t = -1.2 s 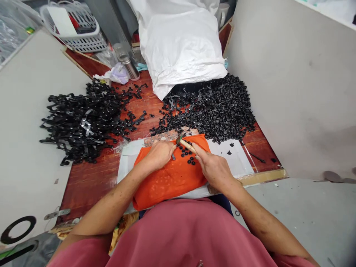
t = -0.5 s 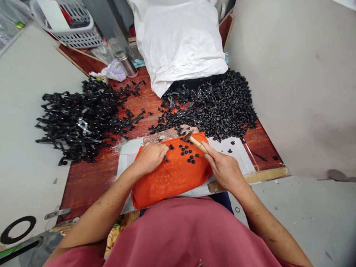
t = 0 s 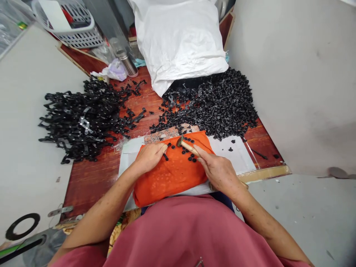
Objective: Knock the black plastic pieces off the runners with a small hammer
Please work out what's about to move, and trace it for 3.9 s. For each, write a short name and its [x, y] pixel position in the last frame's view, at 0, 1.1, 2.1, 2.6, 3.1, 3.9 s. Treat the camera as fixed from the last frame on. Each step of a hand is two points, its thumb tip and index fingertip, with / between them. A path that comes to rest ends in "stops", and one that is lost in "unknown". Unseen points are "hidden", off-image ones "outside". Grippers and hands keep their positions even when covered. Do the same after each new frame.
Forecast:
small wooden-handled hammer: [192, 150] [193, 149] [186, 149] [212, 151] [212, 152] [202, 145]
black plastic runner: [166, 151] [169, 153] [169, 153] [175, 141] [176, 142] [177, 144]
left hand: [167, 146]/[161, 155] [170, 147]/[166, 156] [168, 156]/[172, 150] [173, 142]/[174, 148] [175, 142]/[173, 146] [176, 145]/[173, 147]
right hand: [201, 158]/[193, 144] [201, 158]/[194, 144] [195, 156]/[187, 143] [221, 165]/[216, 151] [221, 166]/[216, 153] [209, 157]/[203, 141]

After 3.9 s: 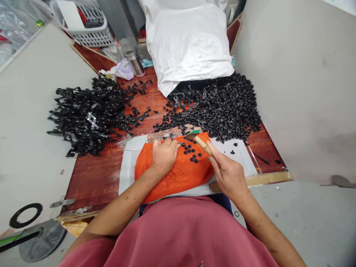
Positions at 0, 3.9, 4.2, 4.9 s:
small wooden-handled hammer: [204, 146] hidden hidden [223, 157]
black plastic runner: [179, 145] [175, 153] [177, 154] [181, 153]
left hand: [178, 145]/[174, 147] [177, 150]/[173, 157] [176, 152]/[174, 158] [179, 154]/[179, 157]

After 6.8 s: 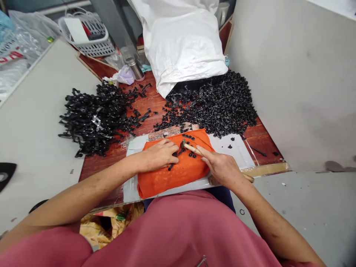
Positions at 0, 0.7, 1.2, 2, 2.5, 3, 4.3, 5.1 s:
small wooden-handled hammer: [195, 151] [214, 152] [212, 153] [206, 149] [202, 151] [203, 149] [215, 152] [213, 154]
black plastic runner: [175, 157] [176, 149] [183, 150] [184, 153] [184, 153] [183, 152] [174, 155] [177, 157]
left hand: [172, 161]/[176, 163] [176, 145]/[172, 151] [182, 144]/[179, 153] [183, 146]/[182, 152] [185, 147]/[183, 153] [182, 148]/[179, 154] [178, 152]/[177, 148] [179, 154]/[181, 151]
right hand: [205, 158]/[197, 146] [220, 163]/[216, 152] [218, 163]/[214, 152] [213, 161]/[208, 146] [211, 162]/[205, 148] [211, 161]/[205, 146] [221, 165]/[217, 153] [220, 165]/[215, 153]

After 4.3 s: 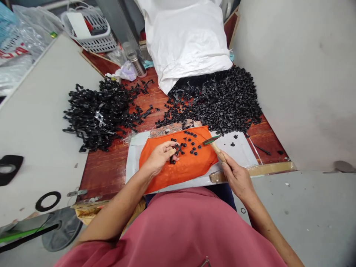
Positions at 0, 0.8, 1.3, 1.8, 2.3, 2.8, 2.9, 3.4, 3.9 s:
small wooden-handled hammer: [217, 150] [215, 151] [215, 152] [214, 153] [215, 152] [207, 155] [205, 157] [208, 157] [220, 150]
black plastic runner: [176, 151] [179, 154] [185, 158] [187, 157] [189, 158] [187, 156] [188, 156] [187, 157] [100, 79]
left hand: [180, 148]/[178, 145] [181, 151]/[183, 147] [186, 147]/[186, 150] [188, 147]/[187, 151] [188, 148]/[186, 151] [184, 147]/[185, 146] [184, 147]/[185, 146] [184, 148]/[185, 147] [109, 83]/[108, 83]
right hand: [223, 163]/[220, 151] [222, 163]/[218, 151] [221, 163]/[217, 152] [221, 164]/[217, 152] [222, 164]/[217, 152] [217, 169]/[211, 153] [217, 169]/[211, 154] [217, 168]/[211, 153] [225, 162]/[221, 151]

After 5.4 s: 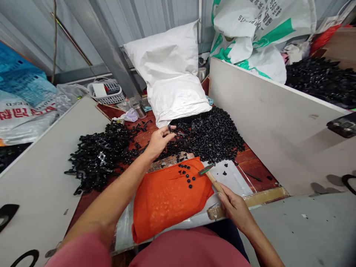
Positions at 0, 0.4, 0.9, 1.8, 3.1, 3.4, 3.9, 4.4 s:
small wooden-handled hammer: [214, 182] [220, 178] [212, 181] [213, 196] [204, 192] [202, 193] [208, 191] [211, 192]
black plastic runner: [173, 131] [189, 179] [190, 192] [183, 193] [185, 197] [185, 197] [186, 195] [180, 175]
left hand: [175, 135]/[176, 130] [186, 168]/[184, 168] [192, 193]/[199, 200] [185, 188]/[181, 199] [188, 189]/[183, 199] [188, 192]/[183, 197] [184, 197]/[186, 198] [181, 178]/[181, 180]
right hand: [219, 192]/[214, 182] [214, 188]/[209, 180] [200, 191]/[202, 184] [220, 212]/[214, 206] [215, 205]/[208, 186] [213, 206]/[206, 189] [218, 204]/[211, 186] [221, 206]/[215, 189]

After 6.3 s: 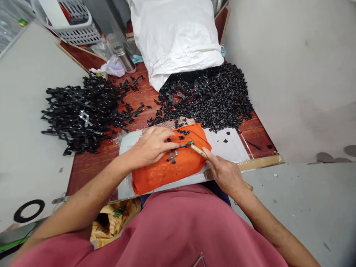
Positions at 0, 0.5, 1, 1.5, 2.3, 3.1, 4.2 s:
small wooden-handled hammer: [199, 151] [209, 151] [208, 152] [207, 151] [207, 151] [199, 151] [199, 155]
black plastic runner: [173, 154] [167, 144] [175, 137] [175, 140] [170, 147] [168, 155] [177, 154]
left hand: [171, 149]/[179, 147] [169, 142]/[169, 143] [181, 134]/[175, 131] [181, 137]/[174, 135] [170, 144]/[169, 138] [166, 144]/[167, 150] [175, 143]/[176, 149]
right hand: [209, 162]/[204, 149] [215, 164]/[211, 148] [214, 165]/[211, 151] [214, 164]/[210, 150] [214, 164]/[210, 150] [205, 163]/[201, 150] [206, 167]/[201, 153]

